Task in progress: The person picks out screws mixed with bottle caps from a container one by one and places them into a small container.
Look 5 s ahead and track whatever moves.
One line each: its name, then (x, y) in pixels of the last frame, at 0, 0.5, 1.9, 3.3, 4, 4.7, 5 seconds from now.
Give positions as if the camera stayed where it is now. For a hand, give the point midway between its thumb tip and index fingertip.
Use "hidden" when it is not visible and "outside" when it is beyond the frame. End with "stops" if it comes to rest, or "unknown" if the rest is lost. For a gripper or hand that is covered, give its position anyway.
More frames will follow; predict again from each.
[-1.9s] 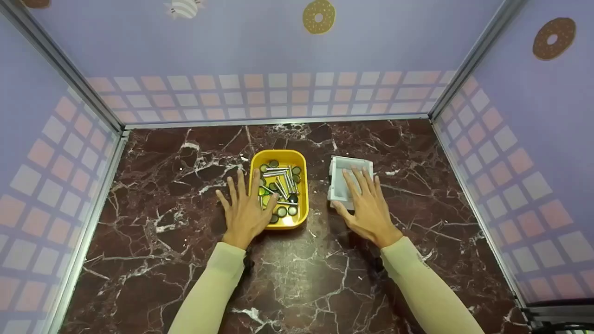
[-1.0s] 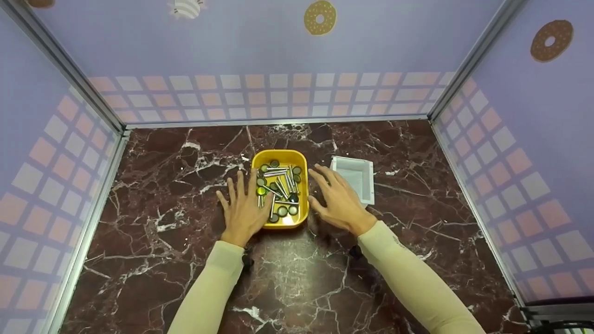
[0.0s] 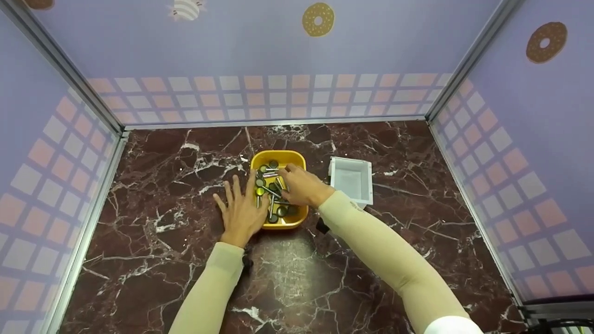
silver metal screw: hidden hidden hidden (291, 178) (319, 178) (344, 175) (351, 174)
right hand: (276, 178) (274, 182) (280, 187) (284, 176) (314, 174) (337, 171) (343, 170)

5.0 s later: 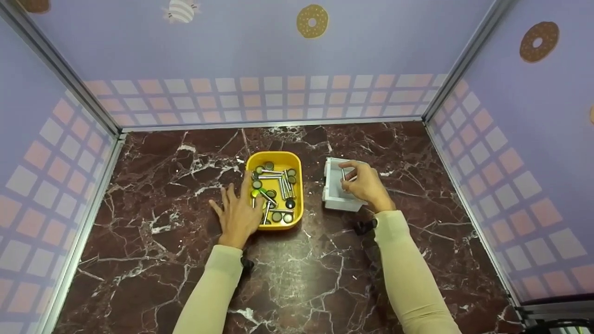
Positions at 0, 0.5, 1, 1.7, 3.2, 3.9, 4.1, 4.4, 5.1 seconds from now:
silver metal screw: (343, 174) (347, 175) (344, 175) (347, 187) stops
right hand: (338, 171) (340, 170) (338, 171) (340, 171) (295, 169) (269, 187) (266, 192) (262, 198) (264, 204)

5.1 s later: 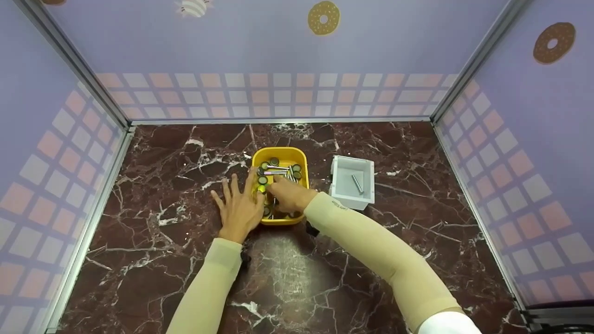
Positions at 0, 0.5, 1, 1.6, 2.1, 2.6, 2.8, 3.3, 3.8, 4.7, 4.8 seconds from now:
silver metal screw: hidden hidden hidden (280, 185) (283, 182) (290, 180) (293, 179) (306, 175) (328, 172) (351, 172) (350, 172)
right hand: (270, 200) (276, 190) (280, 188) (282, 185) (284, 184) (285, 177) (287, 177) (300, 173) (322, 168) (346, 169) (346, 169)

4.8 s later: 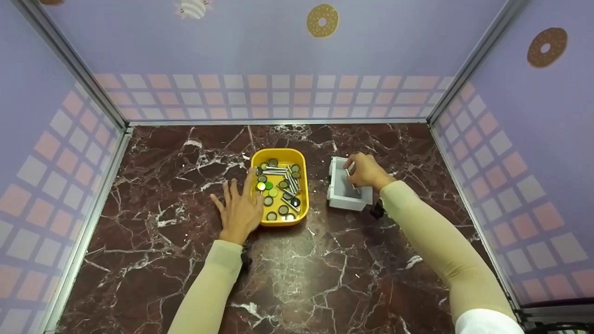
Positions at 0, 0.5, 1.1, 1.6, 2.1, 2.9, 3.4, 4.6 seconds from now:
silver metal screw: (348, 173) (344, 186) stops
silver metal screw: (291, 205) (291, 205) (291, 205) (291, 205) hidden hidden hidden (283, 192)
right hand: (345, 170) (343, 170) (330, 167) (294, 184) (281, 197) (278, 199) (279, 200) (280, 191)

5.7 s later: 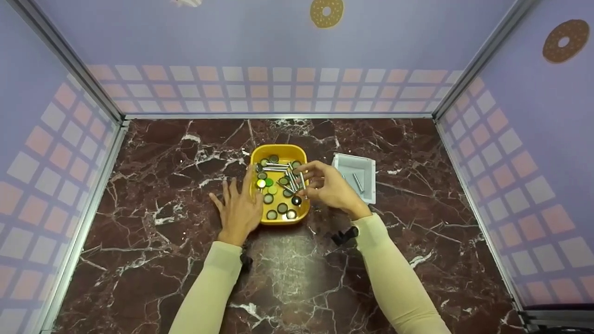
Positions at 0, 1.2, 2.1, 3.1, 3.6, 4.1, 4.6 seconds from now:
silver metal screw: (303, 182) (347, 175) (348, 185) stops
right hand: (296, 179) (342, 170) (348, 168) (313, 161) (271, 180) (261, 190) (269, 187)

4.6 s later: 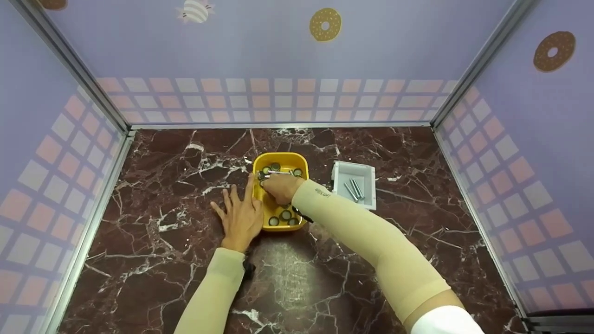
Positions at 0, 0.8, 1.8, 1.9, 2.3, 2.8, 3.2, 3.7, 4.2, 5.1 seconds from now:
silver metal screw: hidden hidden hidden (280, 180) (283, 177) (290, 178) (302, 180) (326, 181) (345, 176) (344, 182)
right hand: (271, 194) (275, 194) (278, 186) (279, 185) (279, 177) (283, 173) (293, 175) (318, 173) (338, 170) (339, 178)

